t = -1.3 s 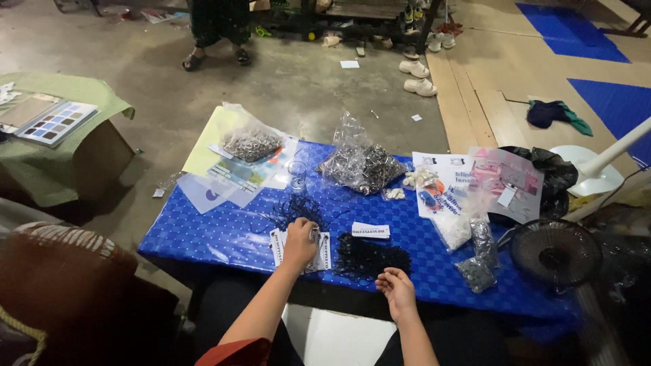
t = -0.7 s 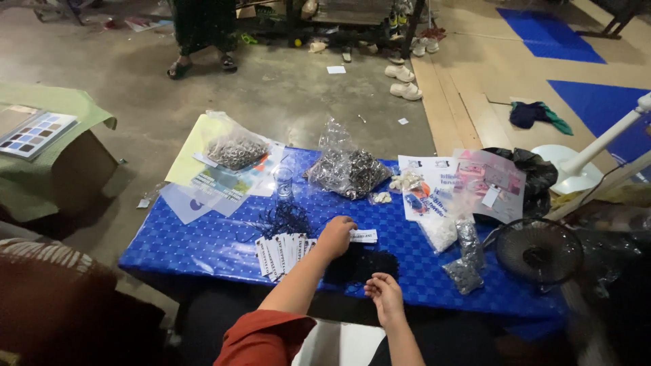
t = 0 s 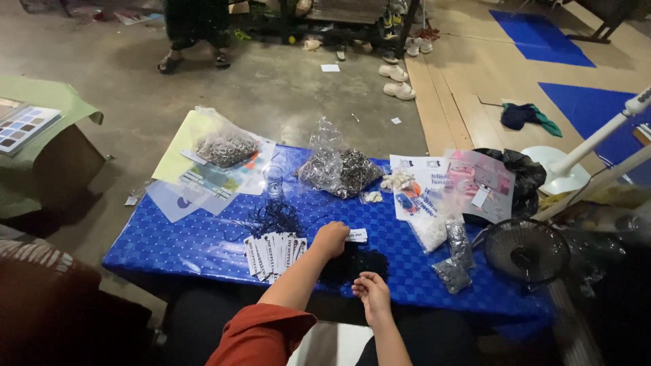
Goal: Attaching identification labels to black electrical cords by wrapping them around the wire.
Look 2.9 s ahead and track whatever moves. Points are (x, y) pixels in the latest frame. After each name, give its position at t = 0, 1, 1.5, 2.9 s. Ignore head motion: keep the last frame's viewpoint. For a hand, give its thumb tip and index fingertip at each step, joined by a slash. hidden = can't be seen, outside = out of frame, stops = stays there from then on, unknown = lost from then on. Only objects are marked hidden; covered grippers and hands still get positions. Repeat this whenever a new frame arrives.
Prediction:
white printed label: (352, 235) (328, 263) (317, 283) (333, 278)
left hand: (340, 237)/(344, 237) (331, 280)/(324, 265) (324, 296)/(324, 292) (330, 284)/(335, 280)
right hand: (361, 278)/(360, 275) (356, 281)/(353, 277) (339, 284)/(333, 275) (347, 279)/(345, 280)

